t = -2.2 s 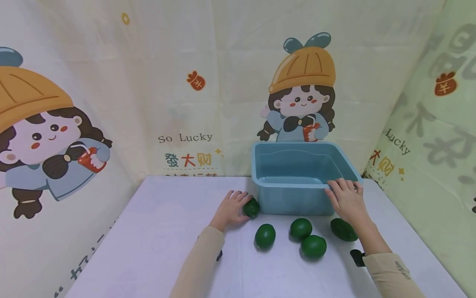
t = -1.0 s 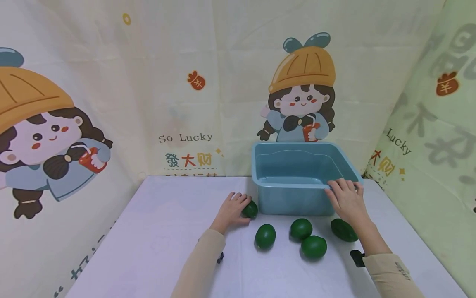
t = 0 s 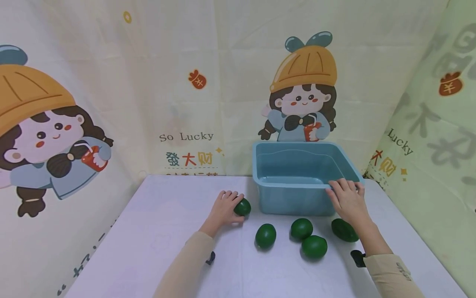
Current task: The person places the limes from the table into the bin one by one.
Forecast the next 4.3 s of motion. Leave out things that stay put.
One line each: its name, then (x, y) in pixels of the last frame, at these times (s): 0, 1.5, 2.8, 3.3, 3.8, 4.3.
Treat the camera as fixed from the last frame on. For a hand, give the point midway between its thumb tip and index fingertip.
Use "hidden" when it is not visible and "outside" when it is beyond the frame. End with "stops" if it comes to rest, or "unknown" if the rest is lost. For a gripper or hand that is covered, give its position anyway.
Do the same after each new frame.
green lime: (242, 207) (239, 197) (244, 180) (248, 174) (254, 171) (261, 168)
left hand: (244, 209) (240, 199) (245, 181) (250, 175) (256, 172) (264, 168)

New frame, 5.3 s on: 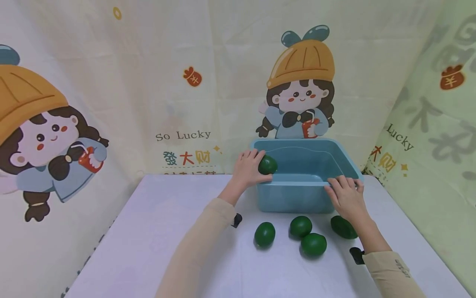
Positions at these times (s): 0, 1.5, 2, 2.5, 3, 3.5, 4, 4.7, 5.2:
left hand: (269, 164) (274, 161) (274, 161) (274, 160) (273, 160) (273, 161) (277, 164) (272, 174) (268, 186)

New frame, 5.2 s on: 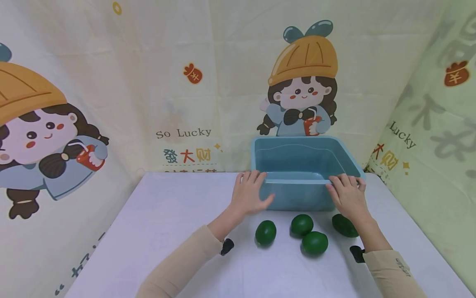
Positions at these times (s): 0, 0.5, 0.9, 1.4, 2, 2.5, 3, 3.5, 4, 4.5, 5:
left hand: (270, 186) (267, 196) (264, 204) (261, 215) (262, 228) (263, 231) (264, 236) stops

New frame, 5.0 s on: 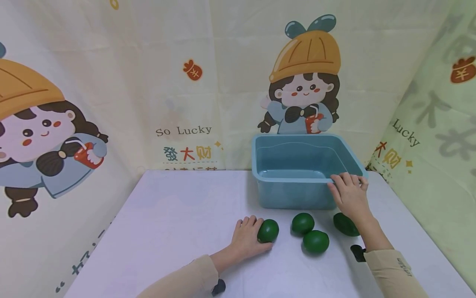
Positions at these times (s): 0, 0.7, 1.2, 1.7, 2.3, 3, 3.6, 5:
green lime: (268, 231) (268, 231) (268, 226) (269, 220) (270, 212) (268, 199) (267, 190) (268, 169)
left hand: (268, 236) (267, 236) (268, 232) (270, 225) (271, 218) (269, 203) (268, 193) (269, 172)

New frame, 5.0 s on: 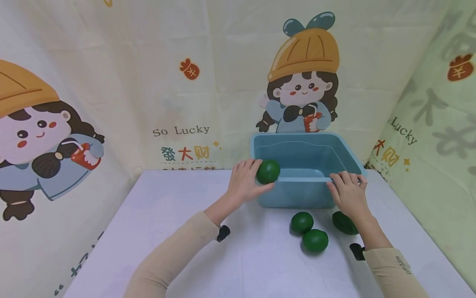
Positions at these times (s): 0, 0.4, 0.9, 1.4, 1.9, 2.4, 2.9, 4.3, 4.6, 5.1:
green lime: (268, 171) (270, 168) (274, 164) (276, 163) (278, 162) (280, 160) (284, 160) (288, 174) stops
left hand: (268, 174) (271, 170) (275, 167) (277, 166) (279, 163) (282, 161) stops

